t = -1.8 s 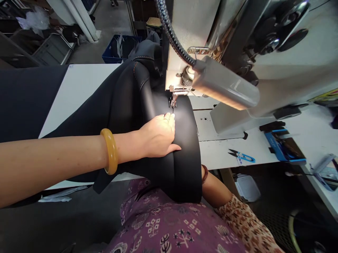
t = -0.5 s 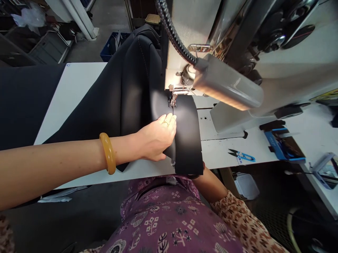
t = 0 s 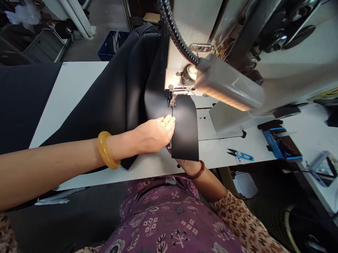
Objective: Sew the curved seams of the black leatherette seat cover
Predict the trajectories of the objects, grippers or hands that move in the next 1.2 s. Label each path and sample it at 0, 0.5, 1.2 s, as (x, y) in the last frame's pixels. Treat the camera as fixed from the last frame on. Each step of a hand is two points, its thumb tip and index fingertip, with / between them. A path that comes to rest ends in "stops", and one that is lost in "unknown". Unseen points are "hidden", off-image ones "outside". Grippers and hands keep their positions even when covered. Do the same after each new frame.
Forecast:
black leatherette seat cover: (127, 98) (122, 93) (108, 100)
left hand: (166, 135)/(174, 126) (166, 124)/(172, 123) (160, 104)/(166, 112)

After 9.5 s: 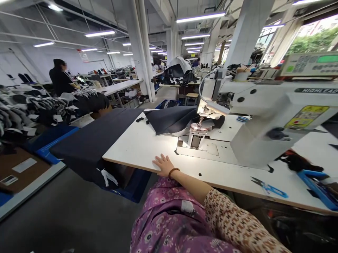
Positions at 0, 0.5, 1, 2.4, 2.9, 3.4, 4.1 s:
black seat cover with grey backing: hidden hidden (130, 145) hidden (148, 146) (153, 144) (161, 134)
right hand: (157, 175)/(153, 161) (157, 176)/(152, 161) (156, 168)/(152, 164) unknown

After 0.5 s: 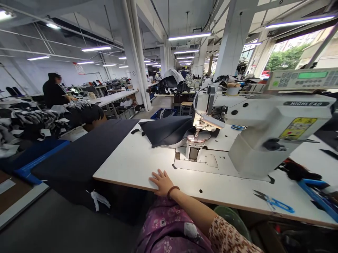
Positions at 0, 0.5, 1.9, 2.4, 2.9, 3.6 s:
black seat cover with grey backing: hidden (125, 161) hidden (144, 163) (149, 160) (158, 150)
right hand: (154, 195)/(149, 178) (153, 186)/(149, 181) unknown

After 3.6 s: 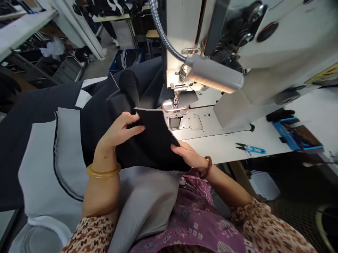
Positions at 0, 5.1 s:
black seat cover with grey backing: (108, 162) (113, 138)
blue thread snips: (251, 149) (243, 145)
right hand: (168, 147)/(157, 142) (241, 146)/(238, 142)

